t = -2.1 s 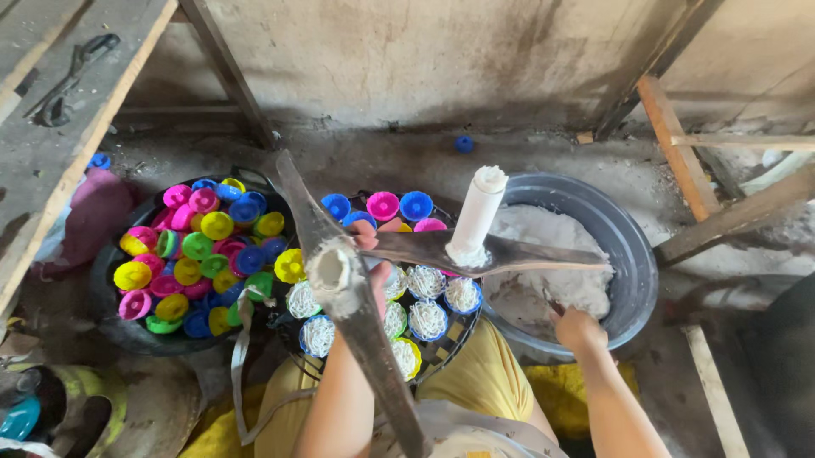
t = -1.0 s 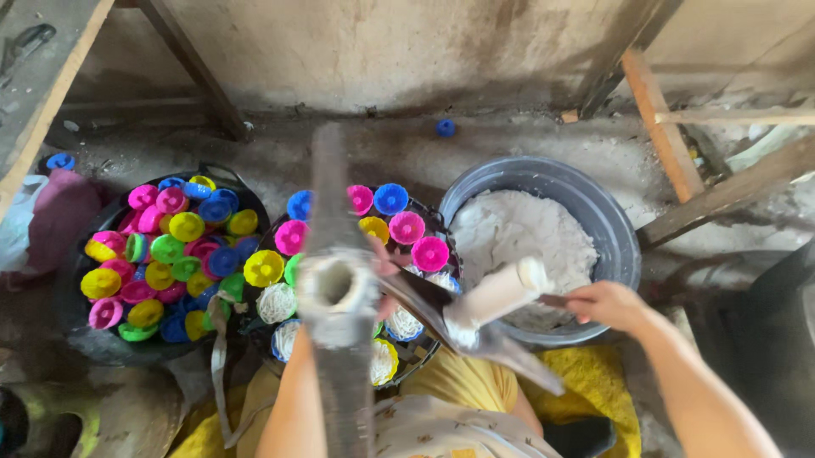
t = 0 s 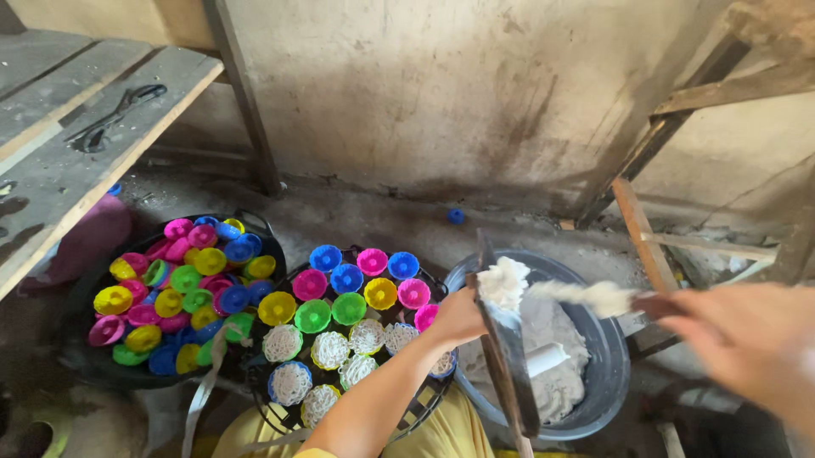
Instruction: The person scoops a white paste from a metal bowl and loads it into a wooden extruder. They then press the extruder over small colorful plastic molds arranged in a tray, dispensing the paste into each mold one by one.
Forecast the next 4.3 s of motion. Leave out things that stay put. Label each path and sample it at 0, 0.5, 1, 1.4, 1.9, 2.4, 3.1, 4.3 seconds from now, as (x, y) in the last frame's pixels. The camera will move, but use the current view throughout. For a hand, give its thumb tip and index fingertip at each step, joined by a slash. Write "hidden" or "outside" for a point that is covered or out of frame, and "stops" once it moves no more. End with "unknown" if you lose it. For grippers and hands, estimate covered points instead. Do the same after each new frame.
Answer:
wooden extruder handle with metal barrel: (502, 303) (522, 328) (510, 321) (517, 336) (494, 316) (495, 315) (513, 303) (380, 273)
wooden extruder handle with white plunger: (512, 369) (515, 376) (502, 385) (504, 404) (491, 381) (482, 378) (518, 365) (470, 381)
spatula with brown wooden handle: (643, 304) (615, 306) (614, 297) (599, 305) (611, 304) (581, 311) (587, 325) hidden
left hand: (509, 319)/(503, 299) (521, 336)/(512, 314) (507, 330)/(497, 316) (516, 346)/(508, 325) (494, 326)/(483, 310) (487, 329)/(483, 309) (511, 307)/(503, 293) (414, 296)/(429, 256)
right hand: (651, 324)/(662, 297) (572, 331)/(577, 317) (631, 309)/(649, 287) (567, 331)/(563, 312) (628, 317)/(645, 293) (576, 328)/(586, 303) (575, 331)/(595, 329) (481, 373)/(459, 345)

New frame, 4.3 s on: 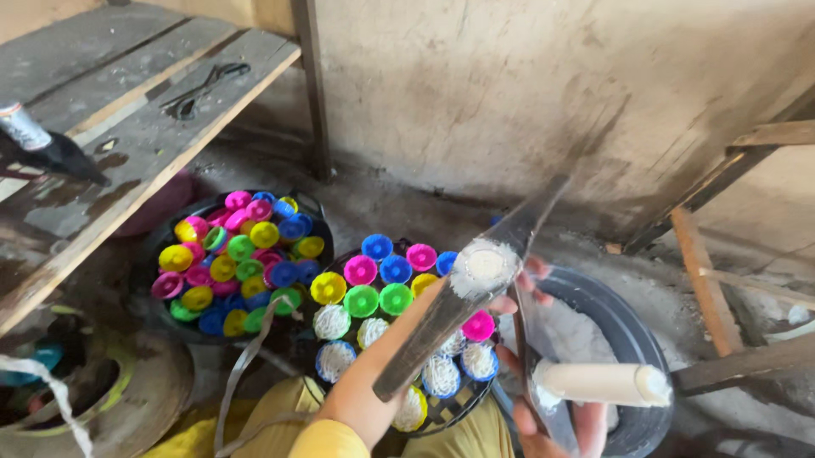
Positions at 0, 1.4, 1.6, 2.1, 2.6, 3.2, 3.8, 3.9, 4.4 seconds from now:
wooden extruder handle with metal barrel: (484, 270) hidden hidden hidden (415, 279) (516, 303) (480, 275) stops
wooden extruder handle with white plunger: (548, 388) (366, 330) (298, 351) (301, 355) (462, 280) (632, 298) (512, 258) stops
left hand: (517, 297)/(536, 260) (365, 345)/(363, 293) (300, 312)/(330, 304) (297, 306)/(324, 302) (418, 293)/(421, 271) (471, 210)/(508, 133) (424, 178)/(444, 179) (422, 181)/(438, 184) (420, 171)/(434, 178)
right hand: (563, 382)/(535, 351) (463, 259)/(464, 248) (447, 272)/(449, 270) (440, 268)/(442, 267) (509, 320)/(502, 297) (613, 323)/(544, 346) (543, 289)/(517, 308) (543, 294)/(519, 310) (550, 300)/(536, 316)

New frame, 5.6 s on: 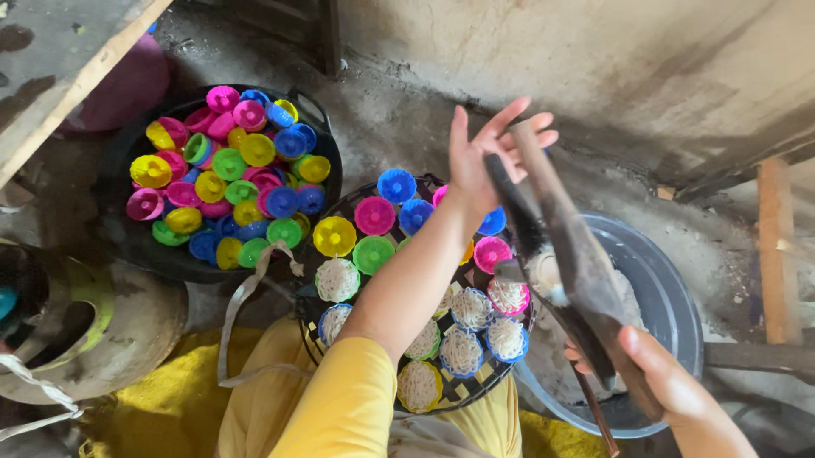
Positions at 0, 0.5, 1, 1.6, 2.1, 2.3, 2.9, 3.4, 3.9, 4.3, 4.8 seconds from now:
wooden extruder handle with metal barrel: (545, 275) (540, 239) (510, 223) (505, 230) (505, 236) (499, 219) (479, 233) (444, 221) (461, 230) (478, 239) (525, 244)
wooden extruder handle with white plunger: (588, 272) (584, 234) (542, 215) (537, 226) (537, 232) (530, 217) (510, 223) (477, 212) (496, 220) (515, 237) (564, 247)
left hand: (458, 104)/(528, 96) (460, 85)/(518, 71) (431, 77)/(474, 76) (432, 89)/(472, 95) (436, 96)/(474, 103) (429, 76)/(473, 82) (400, 80)/(456, 79) (360, 81)/(407, 90) (388, 96)/(455, 97) (478, 182)/(458, 206) (472, 268)/(450, 233)
right hand: (627, 334)/(577, 325) (627, 269)/(581, 291) (588, 248)/(565, 284) (577, 264)/(569, 297) (576, 273)/(572, 305) (565, 264)/(568, 287) (556, 259)/(543, 293) (521, 244)/(517, 264) (535, 258)/(533, 279) (545, 281)/(534, 298) (587, 309)/(563, 324)

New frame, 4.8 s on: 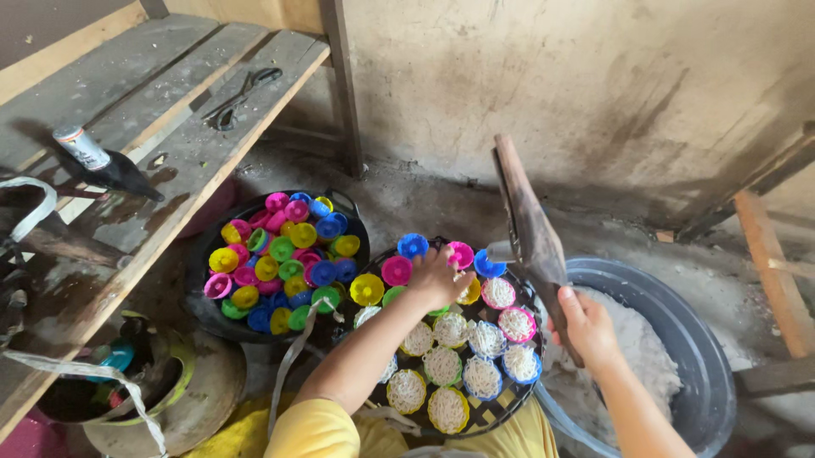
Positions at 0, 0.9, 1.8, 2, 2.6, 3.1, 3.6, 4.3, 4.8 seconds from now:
wooden extruder handle with metal barrel: (512, 252) (565, 353) (386, 271) (416, 266) (490, 308) (610, 339) (654, 371) (642, 316) (673, 349)
wooden extruder handle with white plunger: (540, 249) (658, 385) (557, 289) (569, 302) (629, 350) (626, 391) (598, 400) (622, 372) (635, 402)
spatula with brown wooden handle: (601, 397) (601, 397) (626, 410) (656, 424) (625, 431) (774, 392) outside (802, 356) (779, 354)
left hand: (476, 274)/(458, 255) (521, 359)/(521, 347) (427, 286)/(434, 244) (449, 295)/(449, 258) (531, 336)/(524, 290) (621, 364)/(615, 335) (645, 381)/(647, 346) (643, 332)/(632, 306) (677, 360)/(660, 328)
right hand: (566, 291)/(553, 310) (642, 353)/(683, 296) (650, 426)/(644, 420) (689, 432)/(681, 428) (648, 433)/(634, 425) outside/(813, 391) outside outside (801, 386)/(805, 356)

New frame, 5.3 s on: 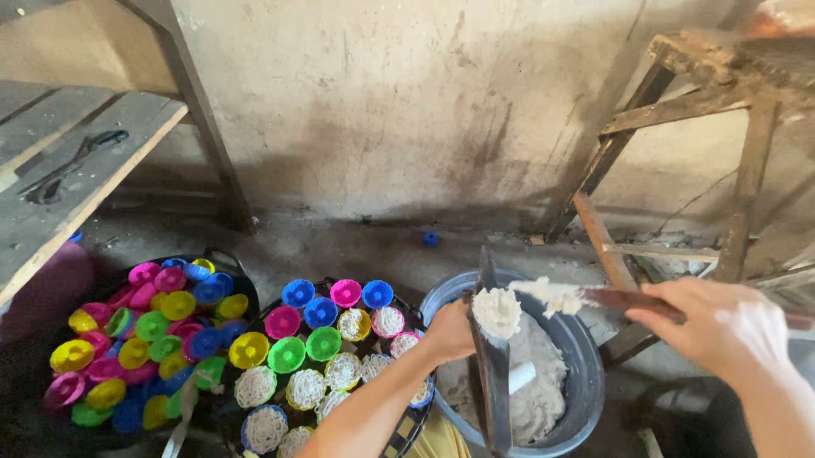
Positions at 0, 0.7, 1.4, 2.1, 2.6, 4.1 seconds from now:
wooden extruder handle with metal barrel: (494, 321) (509, 333) (512, 328) (496, 311) (489, 314) (430, 292)
wooden extruder handle with white plunger: (489, 384) (496, 395) (490, 395) (496, 368) (487, 371) (479, 384)
spatula with brown wooden handle: (618, 299) (587, 313) (581, 308) (548, 339) (558, 352) hidden
left hand: (493, 329)/(489, 306) (509, 346)/(501, 322) (509, 340)/(500, 316) (497, 322)/(489, 298) (486, 318)/(480, 303) (453, 320)/(464, 301)
right hand: (629, 314)/(650, 291) (560, 340)/(564, 316) (565, 328)/(578, 306) (557, 349)/(555, 342) (559, 360)/(578, 353) (488, 387)/(495, 363)

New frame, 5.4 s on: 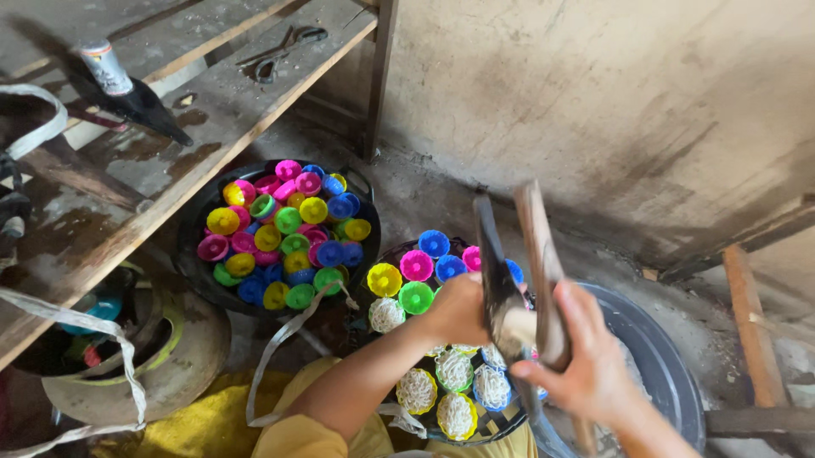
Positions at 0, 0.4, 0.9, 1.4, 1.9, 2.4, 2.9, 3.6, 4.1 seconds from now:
wooden extruder handle with metal barrel: (507, 321) (525, 296) (518, 246) (512, 255) (504, 257) (499, 257) (494, 261) (460, 257) (449, 261)
wooden extruder handle with white plunger: (553, 318) (602, 278) (548, 231) (536, 241) (526, 243) (518, 244) (529, 252) (480, 248) (470, 254)
left hand: (516, 331)/(527, 292) (475, 201)/(521, 102) (445, 139)/(491, 136) (442, 151)/(474, 149) (435, 152)/(464, 152) (435, 144)/(464, 148) (432, 135)/(474, 131) (393, 155)/(419, 156) (390, 161)/(415, 165)
right hand: (522, 366)/(569, 282) (646, 315)/(556, 314) (585, 260)/(551, 274) (576, 277)/(560, 303) (564, 280)/(551, 295) (546, 288)/(537, 286) (569, 283)/(535, 309) (523, 267)/(516, 303) (512, 278)/(510, 307)

